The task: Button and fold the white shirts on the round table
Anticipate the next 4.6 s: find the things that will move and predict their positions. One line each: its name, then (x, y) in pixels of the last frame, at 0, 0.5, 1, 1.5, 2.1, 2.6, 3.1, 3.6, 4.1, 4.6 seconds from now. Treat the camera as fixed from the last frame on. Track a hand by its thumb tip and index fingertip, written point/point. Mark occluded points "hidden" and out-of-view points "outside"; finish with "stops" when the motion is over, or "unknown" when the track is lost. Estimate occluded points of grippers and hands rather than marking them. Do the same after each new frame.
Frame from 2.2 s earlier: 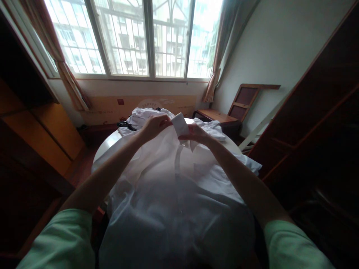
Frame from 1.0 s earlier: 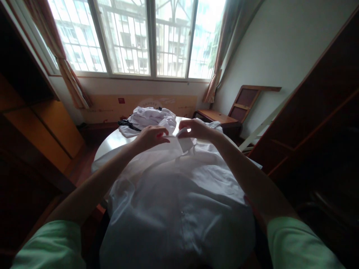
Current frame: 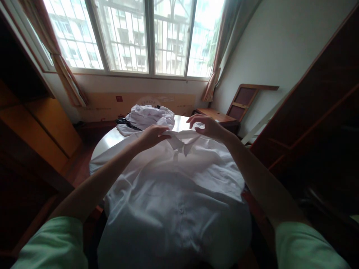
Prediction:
left hand: (171, 137)/(169, 136) (165, 138)/(162, 139) (171, 134)/(169, 124) (187, 134)/(186, 132) (174, 129)/(172, 128) (189, 137)/(187, 134) (167, 167)/(175, 142) (170, 136)/(163, 145) (166, 126)/(161, 131) (183, 140)/(179, 141)
right hand: (192, 130)/(188, 130) (200, 141)/(190, 141) (190, 129)/(186, 123) (187, 130)/(184, 118) (227, 124)/(231, 128) (198, 143)/(199, 138) (202, 126)/(209, 133) (199, 137)/(196, 128) (187, 132)/(190, 120) (181, 137)/(187, 135)

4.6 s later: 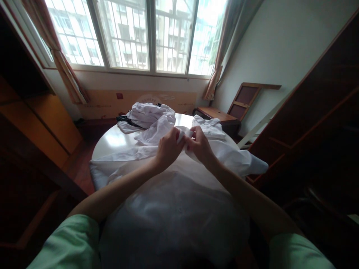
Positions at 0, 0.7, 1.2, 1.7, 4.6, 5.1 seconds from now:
white collared button-up shirt: (177, 194) (185, 187) (201, 194) (196, 175) (190, 164) (190, 162)
left hand: (184, 138)/(180, 139) (155, 158)/(153, 162) (174, 136)/(174, 120) (173, 126)/(170, 125) (127, 138)/(126, 138) (133, 147)/(130, 141)
right hand: (182, 134)/(188, 133) (212, 110)/(214, 107) (188, 113)/(191, 106) (158, 215)/(159, 198) (239, 161)/(235, 158) (244, 152)/(244, 153)

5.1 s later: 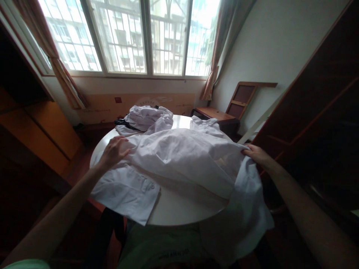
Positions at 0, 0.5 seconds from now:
left hand: (131, 150)/(128, 145) (138, 168)/(135, 168)

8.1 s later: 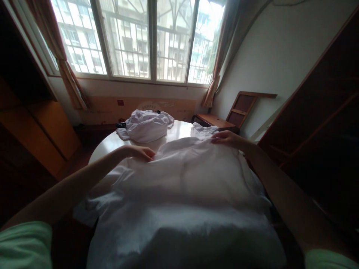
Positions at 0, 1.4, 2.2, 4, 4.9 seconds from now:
white collared button-up shirt: (182, 194) (179, 201) (176, 195) stops
left hand: (154, 162)/(153, 164) (129, 160)/(126, 160) (119, 142)/(117, 142) (161, 144)/(158, 138) (163, 145)/(162, 145)
right hand: (210, 142)/(210, 142) (221, 158)/(224, 160) (228, 151)/(230, 156) (188, 141)/(189, 138) unknown

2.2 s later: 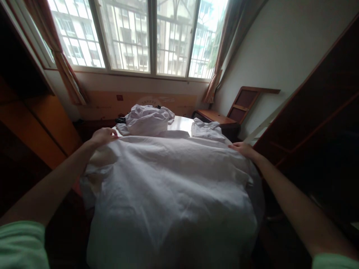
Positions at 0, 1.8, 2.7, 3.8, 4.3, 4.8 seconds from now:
left hand: (118, 138)/(116, 137) (160, 140)/(158, 134) (163, 142)/(161, 141) (166, 137)/(164, 139) (164, 140)/(160, 138) (168, 143)/(170, 141)
right hand: (228, 148)/(230, 152) (188, 137)/(189, 134) unknown

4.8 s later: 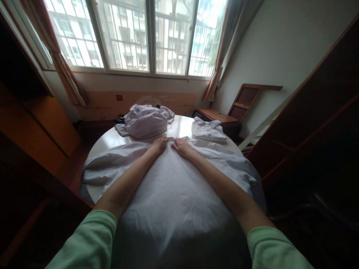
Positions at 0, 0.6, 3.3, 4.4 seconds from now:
left hand: (168, 143)/(171, 141) (166, 142)/(160, 136) unknown
right hand: (172, 144)/(173, 140) (181, 142)/(185, 137) (97, 199)/(107, 181) (96, 187)/(102, 184)

